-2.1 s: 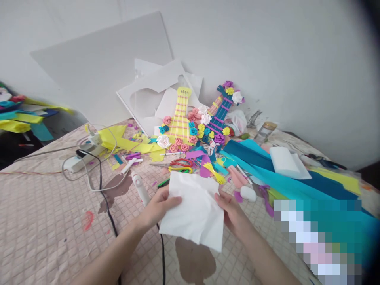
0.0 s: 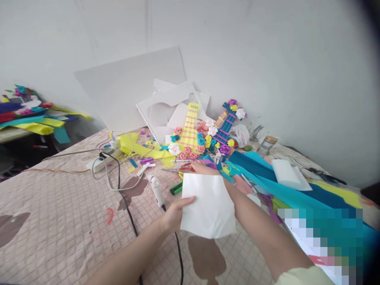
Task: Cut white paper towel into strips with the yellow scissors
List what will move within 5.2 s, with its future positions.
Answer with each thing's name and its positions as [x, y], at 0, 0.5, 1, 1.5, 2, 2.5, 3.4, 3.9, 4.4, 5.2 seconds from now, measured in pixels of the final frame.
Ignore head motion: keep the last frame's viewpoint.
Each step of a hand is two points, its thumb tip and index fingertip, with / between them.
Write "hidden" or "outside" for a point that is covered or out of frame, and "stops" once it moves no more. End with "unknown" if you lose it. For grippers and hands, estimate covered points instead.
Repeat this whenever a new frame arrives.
white paper towel sheet: [207, 206] [202, 201] [201, 201] [215, 188] [215, 187] [200, 152] [201, 155] [205, 158] [208, 159] [209, 162]
yellow and red handled scissors: hidden [213, 153] [235, 165] [272, 185] [283, 185] [238, 194] [216, 207] [217, 203] [219, 201] [221, 201]
left hand: [195, 198]/[205, 203] [188, 193]/[198, 193] [190, 191]/[197, 191] [209, 238]/[221, 197] [209, 183]/[218, 175] [195, 153]/[197, 145] [193, 155]/[200, 149] [198, 158]/[205, 153] [208, 163]/[211, 156] [211, 162]/[214, 153]

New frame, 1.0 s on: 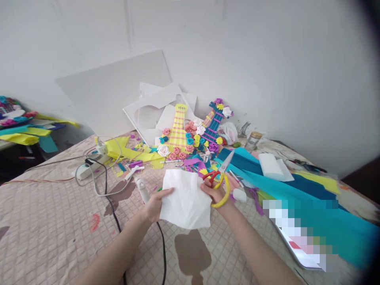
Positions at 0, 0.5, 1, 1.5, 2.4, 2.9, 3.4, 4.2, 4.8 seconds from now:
white paper towel sheet: [186, 199] [198, 185] [196, 184] [181, 151] [182, 154] [186, 156] [188, 158] [189, 160] [189, 161]
yellow and red handled scissors: [216, 161] [249, 177] [259, 176] [219, 187] [199, 201] [200, 196] [201, 195] stops
left hand: [174, 190]/[183, 190] [182, 232]/[199, 193] [190, 180]/[199, 172] [175, 152]/[178, 144] [175, 155]/[182, 148] [179, 157]/[186, 151] [187, 161]/[192, 154] [191, 160]/[194, 151] [192, 161]/[196, 154]

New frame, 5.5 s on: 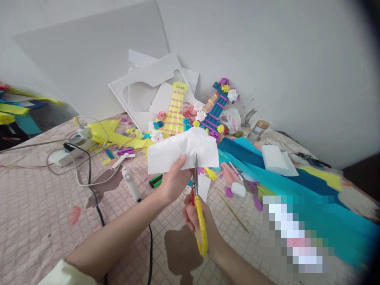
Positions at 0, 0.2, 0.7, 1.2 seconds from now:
left hand: [186, 153]/[193, 144] [185, 153]/[193, 143] [183, 154]/[190, 142] [188, 157]/[197, 150]

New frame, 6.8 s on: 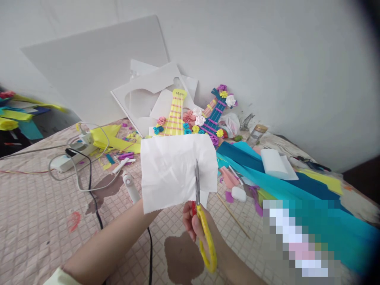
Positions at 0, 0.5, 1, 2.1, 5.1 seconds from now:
yellow and red handled scissors: [199, 207] [199, 204] [201, 202] [208, 205] [205, 200]
right hand: [192, 214]/[184, 216] [192, 209]/[186, 213] [195, 205]/[186, 210] [202, 215]/[191, 215] [197, 203]/[197, 219]

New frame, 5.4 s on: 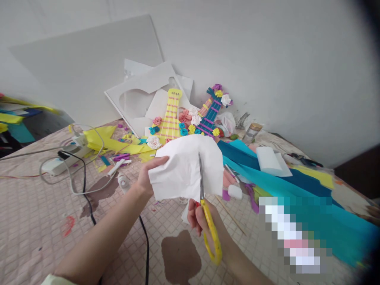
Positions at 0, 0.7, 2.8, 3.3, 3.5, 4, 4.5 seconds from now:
right hand: [198, 205]/[190, 213] [201, 210]/[195, 224] [206, 205]/[195, 205] [205, 203]/[195, 206] [205, 202]/[194, 207] [204, 203]/[192, 212] [202, 203]/[192, 214]

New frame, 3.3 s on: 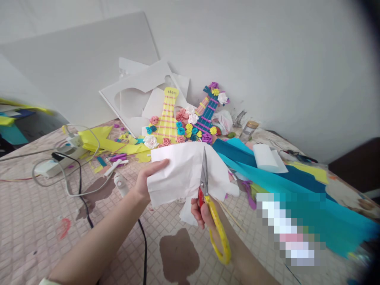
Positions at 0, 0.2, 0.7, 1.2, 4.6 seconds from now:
yellow and red handled scissors: [206, 197] [205, 197] [203, 197] [202, 197] [245, 178]
right hand: [201, 201]/[192, 205] [201, 201]/[191, 206] [200, 202]/[189, 210] [199, 202]/[189, 212] [252, 174]/[228, 184]

